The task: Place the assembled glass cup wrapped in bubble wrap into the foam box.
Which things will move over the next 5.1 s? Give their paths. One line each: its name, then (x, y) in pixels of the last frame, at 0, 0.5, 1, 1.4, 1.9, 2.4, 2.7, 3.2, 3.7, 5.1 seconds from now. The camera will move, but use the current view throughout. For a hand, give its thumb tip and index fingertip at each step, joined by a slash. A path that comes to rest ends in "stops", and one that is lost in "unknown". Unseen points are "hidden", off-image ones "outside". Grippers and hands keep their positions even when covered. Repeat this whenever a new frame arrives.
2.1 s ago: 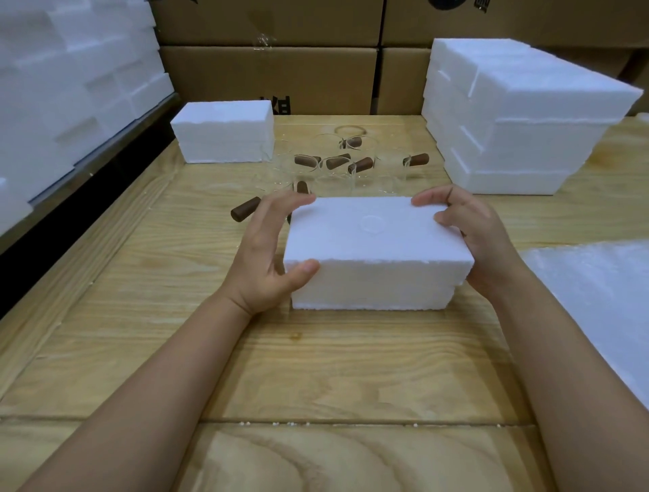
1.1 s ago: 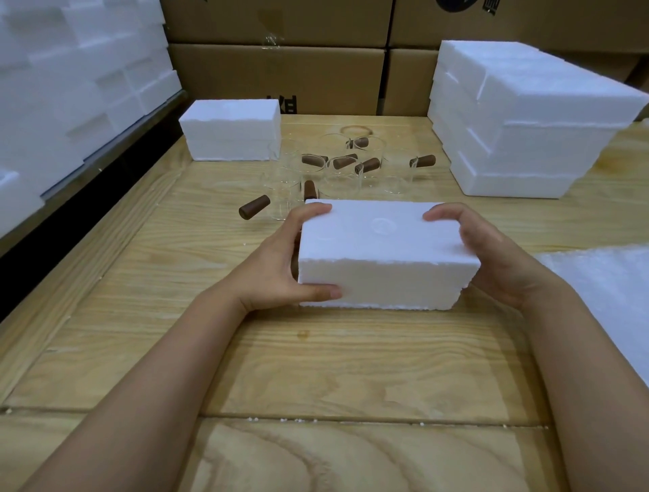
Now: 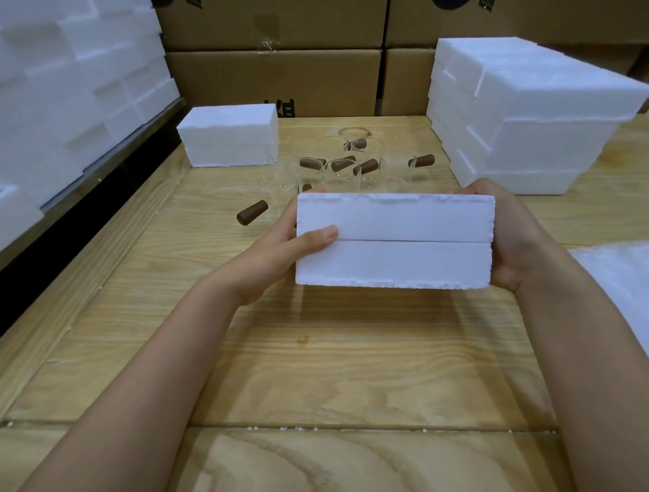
white foam box: (394, 240) (392, 221) (192, 148) (169, 184) (186, 177) (207, 159) (215, 152) (208, 149) stops
glass cup with wooden handle: hidden hidden (330, 209) (330, 209) (330, 209) (330, 209) (330, 209) (330, 213) (341, 214) (358, 226)
left hand: (333, 232)/(333, 190) (301, 172)/(318, 165) (106, 137)/(141, 128) (110, 160)/(127, 164) (100, 139)/(101, 139) (183, 187)/(199, 142) (194, 174)/(202, 120) (316, 229)/(332, 207) (319, 223)/(333, 216) (367, 251)/(352, 191)
right hand: (450, 207)/(459, 216) (469, 186)/(443, 177) (420, 191)/(399, 155) (364, 241)/(342, 227) (369, 234)/(343, 236) (358, 240)/(340, 241) (361, 239)/(344, 242) (371, 232)/(360, 235) (355, 231)/(358, 216) (400, 197)/(390, 217)

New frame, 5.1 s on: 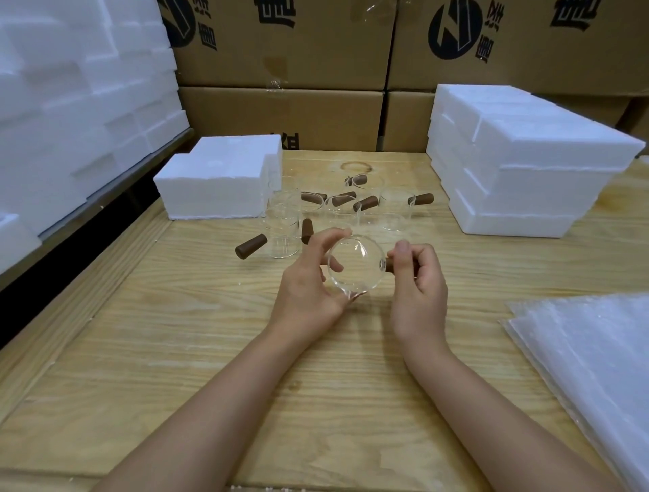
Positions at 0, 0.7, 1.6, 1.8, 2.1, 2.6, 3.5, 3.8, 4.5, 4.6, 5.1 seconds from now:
glass cup with wooden handle: (356, 265) (365, 272) (342, 264) (349, 268) (365, 277) (342, 254) (361, 268) (368, 273) (373, 274) (365, 268) (346, 259)
left hand: (364, 291)/(350, 232) (347, 286)/(350, 235) (347, 285)/(344, 225) (351, 287)/(349, 230) (349, 285)/(357, 236) (359, 281)/(338, 216) (379, 292)/(357, 228) (382, 288)/(356, 229) (379, 298)/(354, 223) (380, 289)/(342, 213) (376, 280)/(340, 222)
right hand: (398, 240)/(388, 259) (337, 267)/(378, 259) (357, 270)/(363, 258) (371, 254)/(370, 268) (372, 249)/(382, 271) (358, 266)/(368, 242) (410, 240)/(403, 265) (388, 237)/(390, 258) (335, 282)/(381, 250) (332, 288)/(375, 249) (360, 265)/(368, 236)

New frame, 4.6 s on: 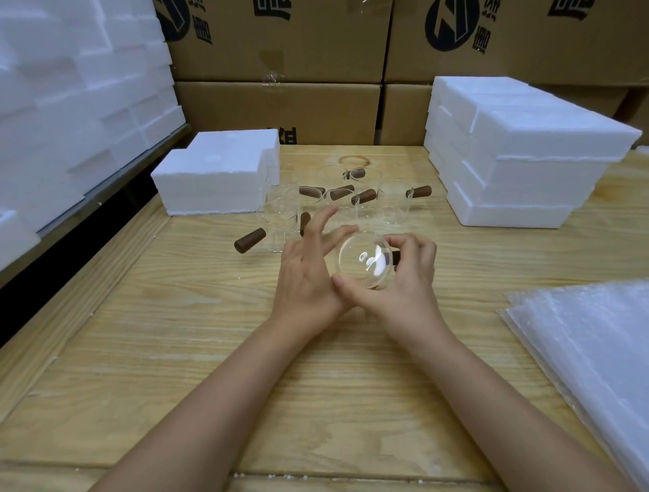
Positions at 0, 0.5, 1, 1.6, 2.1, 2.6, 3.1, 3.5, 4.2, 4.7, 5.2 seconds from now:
glass cup with wooden handle: (364, 260) (344, 252) (364, 268) (374, 267) (356, 259) (359, 259) (361, 258) (364, 245) (367, 233) (372, 226) (382, 224)
left hand: (378, 280)/(340, 205) (374, 272)/(338, 214) (386, 278)/(361, 225) (385, 278)/(361, 239) (388, 282)/(349, 236) (382, 281)/(349, 231) (392, 285)/(355, 217) (342, 234)/(362, 238) (354, 234)/(350, 222) (362, 256)/(352, 229) (375, 245)/(354, 228)
right hand: (331, 280)/(373, 240) (358, 257)/(366, 228) (377, 239)/(384, 245) (352, 250)/(386, 248) (367, 243)/(368, 248) (338, 264)/(370, 242) (412, 230)/(404, 244) (408, 231)/(410, 229) (376, 245)/(378, 242) (394, 238)/(391, 235) (393, 237)/(402, 232)

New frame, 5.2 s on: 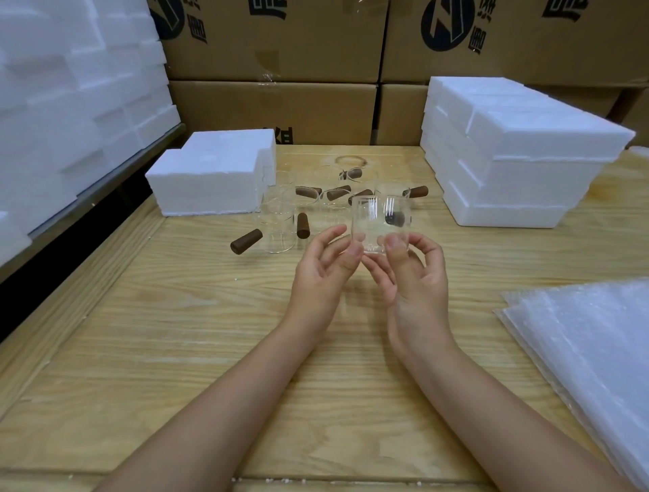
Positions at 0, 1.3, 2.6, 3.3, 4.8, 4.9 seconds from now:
glass cup with wooden handle: (379, 225) (378, 230) (372, 234) (361, 244) (359, 255) (360, 256)
left hand: (372, 246)/(351, 229) (363, 244)/(361, 237) (364, 255)/(366, 240) (368, 254)/(347, 228) (379, 265)/(355, 242) (368, 258)/(367, 253)
right hand: (391, 238)/(399, 233) (402, 229)/(373, 222) (394, 230)/(389, 227) (380, 234)/(363, 230) (394, 234)/(400, 243) (381, 241)/(392, 238)

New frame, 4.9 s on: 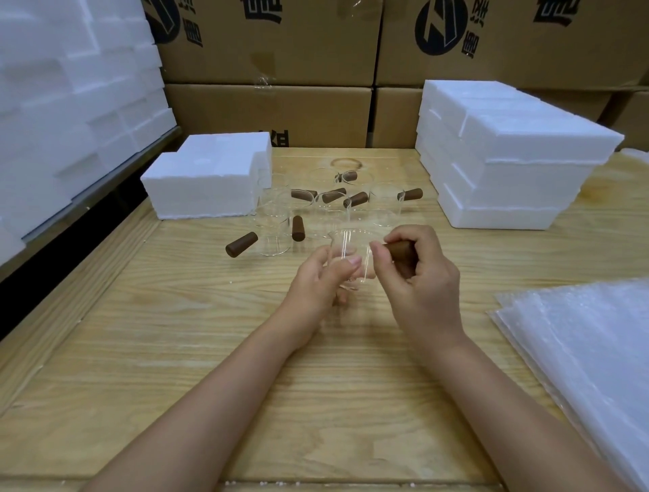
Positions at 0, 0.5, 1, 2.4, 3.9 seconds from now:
glass cup with wooden handle: (354, 259) (340, 255) (338, 255) (338, 260) (352, 255)
left hand: (362, 261)/(361, 256) (343, 252)/(357, 248) (360, 263)/(337, 226) (374, 280)/(328, 237) (348, 250)/(326, 221)
right hand: (374, 244)/(385, 241) (374, 241)/(357, 238) (388, 242)/(387, 256) (388, 234)/(384, 260) (363, 243)/(378, 247)

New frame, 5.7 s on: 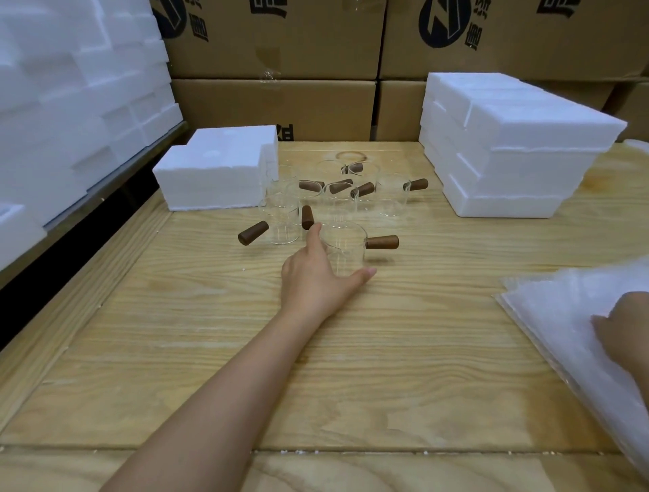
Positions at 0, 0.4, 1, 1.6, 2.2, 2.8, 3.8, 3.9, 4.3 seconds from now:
glass cup with wooden handle: (346, 250) (348, 249) (348, 249) (348, 249) (347, 248) (375, 145) (382, 191) (363, 232) (365, 234)
clear bubble wrap bag: hidden hidden (433, 264) (447, 275) (455, 310) (405, 261) (384, 263) (383, 270) (378, 261)
left hand: (374, 263)/(316, 219) (364, 232)/(319, 212) (377, 252)/(363, 217) (393, 277)/(402, 270) (408, 301)/(416, 293) (355, 238)/(356, 246) (338, 229)/(333, 229) (340, 227)/(329, 232) (339, 217)/(330, 224)

